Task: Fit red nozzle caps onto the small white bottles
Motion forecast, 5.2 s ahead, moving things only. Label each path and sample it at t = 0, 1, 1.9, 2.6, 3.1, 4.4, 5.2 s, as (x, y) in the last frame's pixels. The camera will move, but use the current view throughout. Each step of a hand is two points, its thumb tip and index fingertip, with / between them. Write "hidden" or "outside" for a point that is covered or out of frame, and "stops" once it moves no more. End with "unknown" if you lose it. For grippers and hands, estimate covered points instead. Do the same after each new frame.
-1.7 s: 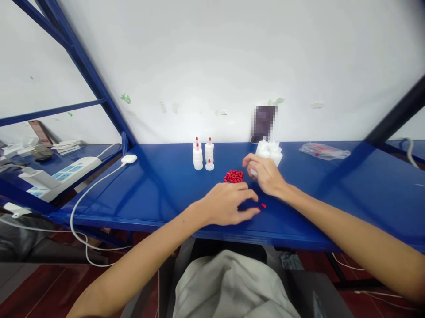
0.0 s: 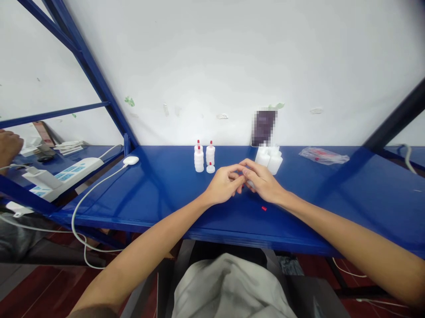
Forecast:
stack of white nozzle lids: (251, 181) (255, 165) (249, 177) (251, 177) (257, 173) (248, 178) (249, 177)
left hand: (252, 175)/(251, 176) (256, 206)/(258, 200) (241, 176)/(244, 175) (248, 183)/(250, 180) (208, 156)/(209, 154) (241, 165)/(241, 165) (246, 164)/(245, 163)
right hand: (241, 169)/(237, 173) (245, 164)/(247, 159) (243, 177)/(243, 171) (242, 175)/(241, 172) (236, 176)/(244, 171) (248, 163)/(242, 165) (245, 162)/(245, 161)

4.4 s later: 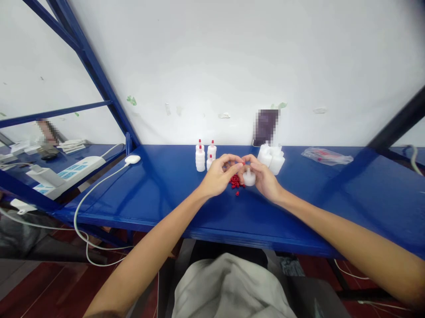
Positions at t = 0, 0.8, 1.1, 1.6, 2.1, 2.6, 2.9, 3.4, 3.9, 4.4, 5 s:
stack of white nozzle lids: (249, 178) (250, 176) (248, 171) (244, 169) (245, 166) (241, 176) (241, 177) (239, 180) (211, 150) stops
small red cap: (237, 193) (237, 193) (237, 193) (237, 193) (234, 179) (231, 164) (235, 170) (233, 175) hidden hidden hidden
stack of white nozzle lids: hidden hidden hidden hidden hidden hidden hidden (275, 164) (275, 164) (270, 169) (252, 174)
left hand: (242, 164)/(242, 164) (247, 164)/(246, 163) (209, 146)/(208, 146) (213, 155)/(214, 153) (239, 195)/(240, 193) (235, 166)/(230, 164) (239, 174)/(234, 171) (235, 178)/(231, 176) (211, 144)/(210, 146) (211, 148)/(212, 144) (229, 180)/(229, 178)
right hand: (249, 162)/(243, 165) (246, 162)/(246, 160) (247, 176)/(245, 161) (239, 174)/(237, 163) (239, 165)/(239, 159) (235, 180)/(239, 184) (236, 182)/(239, 185) (237, 185)/(234, 185) (279, 146)/(286, 147) (271, 162)/(274, 166) (245, 175)/(245, 176)

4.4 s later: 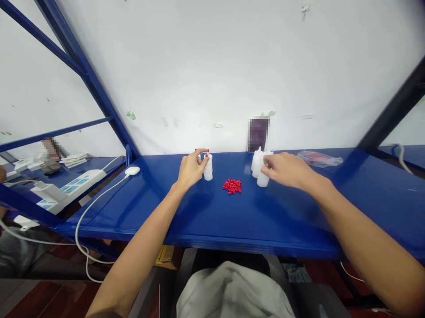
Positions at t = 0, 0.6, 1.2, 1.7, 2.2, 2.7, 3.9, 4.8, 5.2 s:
stack of white nozzle lids: (264, 175) (247, 180) (247, 182) (248, 187) (249, 190) (247, 189) hidden (252, 185) (251, 187)
white nozzle lid with red tip: hidden hidden hidden hidden hidden (211, 176) (198, 186) stops
left hand: (208, 158)/(209, 153) (226, 187)/(226, 185) (239, 176)/(238, 173) (243, 181)/(241, 179) (247, 185)/(245, 182) (209, 173)/(208, 174) unknown
right hand: (265, 168)/(268, 171) (241, 182)/(241, 183) (239, 184)/(244, 189) (241, 176)/(243, 192) (240, 179)/(247, 194) (240, 177)/(237, 184) (243, 173)/(246, 191) (247, 168)/(247, 188) (246, 168)/(246, 187)

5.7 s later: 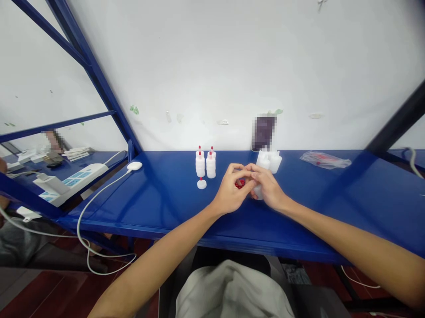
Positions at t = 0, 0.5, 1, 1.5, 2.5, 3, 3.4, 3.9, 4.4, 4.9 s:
stack of white nozzle lids: (258, 191) (259, 188) (258, 186) (255, 183) (251, 188) (249, 184) (248, 180) (247, 176) stops
white nozzle lid with red tip: hidden hidden hidden hidden hidden hidden (237, 181) (195, 166) (197, 173) (198, 174)
left hand: (258, 180)/(258, 180) (204, 172)/(203, 172) (202, 173)/(201, 175) (200, 175)/(199, 171) (233, 177)/(232, 175) (240, 190)/(243, 191) (229, 176)/(228, 178) (195, 162)/(197, 159) (199, 170)/(200, 166) (227, 189)/(230, 183)
right hand: (248, 172)/(244, 178) (245, 171)/(252, 186) (250, 175)/(249, 177) (246, 176)/(244, 177) (242, 182)/(245, 188) (235, 188)/(244, 198) (238, 182)/(237, 186) (241, 175)/(239, 175) (249, 176)/(250, 183) (245, 178)/(241, 180)

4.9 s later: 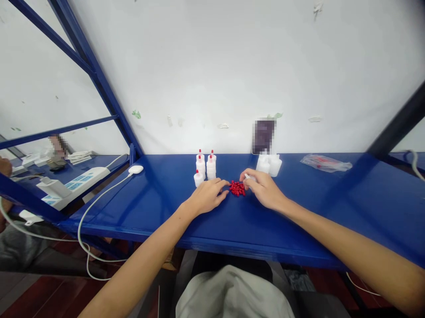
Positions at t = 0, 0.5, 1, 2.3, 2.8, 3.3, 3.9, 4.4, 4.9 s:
stack of white nozzle lids: (250, 179) (248, 181) (246, 183) (253, 192) (245, 181) (244, 178) (242, 181) (237, 188) (239, 188)
left hand: (227, 192)/(231, 186) (227, 192)/(229, 189) (228, 182)/(231, 181) (253, 188)/(253, 185) (194, 161)/(193, 161) (200, 170)/(199, 164) (230, 194)/(228, 194) (238, 173)/(239, 177) (241, 177)/(240, 179)
right hand: (245, 180)/(241, 183) (243, 182)/(243, 186) (240, 183)/(242, 191) (245, 182)/(248, 194) (241, 181)/(239, 178) (241, 174)/(236, 177) (239, 179)/(236, 186) (234, 181)/(230, 189) (238, 176)/(237, 186)

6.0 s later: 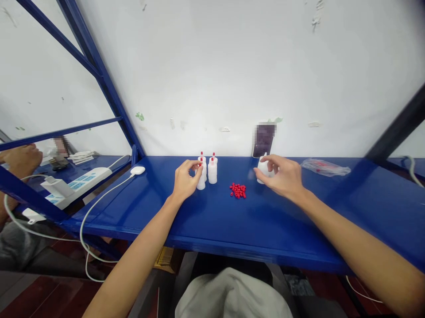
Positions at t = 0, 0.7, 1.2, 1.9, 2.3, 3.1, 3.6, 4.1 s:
stack of white nozzle lids: (262, 173) (258, 173) (253, 178) stops
white nozzle lid: hidden hidden hidden hidden (267, 178) (266, 178) (254, 172) (255, 172)
left hand: (201, 167)/(202, 165) (213, 182)/(216, 180) (230, 195)/(233, 190) (242, 168)/(245, 166) (239, 171)/(241, 172) (238, 174)/(242, 175) (239, 174)/(241, 173) (233, 182)/(233, 186)
right hand: (257, 168)/(259, 164) (256, 171)/(253, 172) (253, 173)/(251, 173) (252, 175)/(250, 174) (270, 175)/(265, 171) (265, 183)/(262, 175) (252, 175)/(253, 170) (252, 171)/(252, 173)

